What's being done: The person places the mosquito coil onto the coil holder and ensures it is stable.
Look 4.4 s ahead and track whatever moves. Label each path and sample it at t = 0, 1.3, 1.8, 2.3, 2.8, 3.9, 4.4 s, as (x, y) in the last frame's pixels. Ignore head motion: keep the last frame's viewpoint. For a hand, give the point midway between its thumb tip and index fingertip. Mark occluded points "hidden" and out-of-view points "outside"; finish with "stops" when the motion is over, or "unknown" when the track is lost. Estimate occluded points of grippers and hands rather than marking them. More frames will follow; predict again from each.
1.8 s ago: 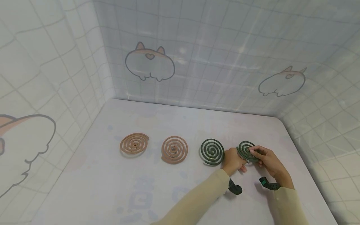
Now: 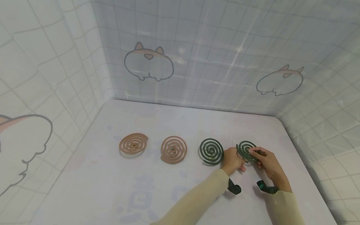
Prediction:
left hand: (242, 160) (241, 160) (241, 160) (242, 160) (242, 160) (241, 151) (241, 153)

